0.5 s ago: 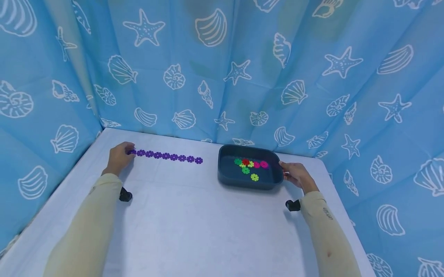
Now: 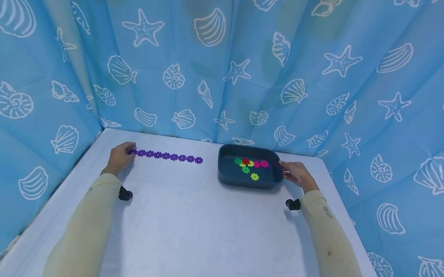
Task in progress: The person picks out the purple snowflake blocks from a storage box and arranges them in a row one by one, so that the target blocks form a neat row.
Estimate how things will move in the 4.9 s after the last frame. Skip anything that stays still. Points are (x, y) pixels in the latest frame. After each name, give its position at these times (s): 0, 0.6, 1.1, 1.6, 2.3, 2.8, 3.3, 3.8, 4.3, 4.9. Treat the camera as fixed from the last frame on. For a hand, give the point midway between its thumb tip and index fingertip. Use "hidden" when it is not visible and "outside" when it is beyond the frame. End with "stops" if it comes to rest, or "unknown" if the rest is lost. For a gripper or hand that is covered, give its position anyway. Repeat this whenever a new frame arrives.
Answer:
purple snowflake block: hidden hidden hidden hidden hidden hidden (262, 170) (261, 170) (262, 168) (249, 157)
pink snowflake block: (264, 164) (264, 164) (264, 164) (264, 164) (264, 164) (266, 169) hidden hidden hidden (255, 174)
left hand: (142, 149) (193, 132) (238, 143) (263, 159) (269, 165) (269, 165) (269, 169) (268, 170) (269, 166) (255, 154)

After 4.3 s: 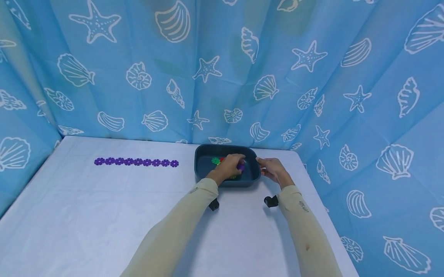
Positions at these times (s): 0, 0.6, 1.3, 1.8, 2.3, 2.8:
purple snowflake block: (240, 166) (226, 156) (175, 147) (124, 154) (91, 159) (88, 162)
left hand: (246, 163) (232, 152) (184, 145) (133, 149) (100, 154) (97, 157)

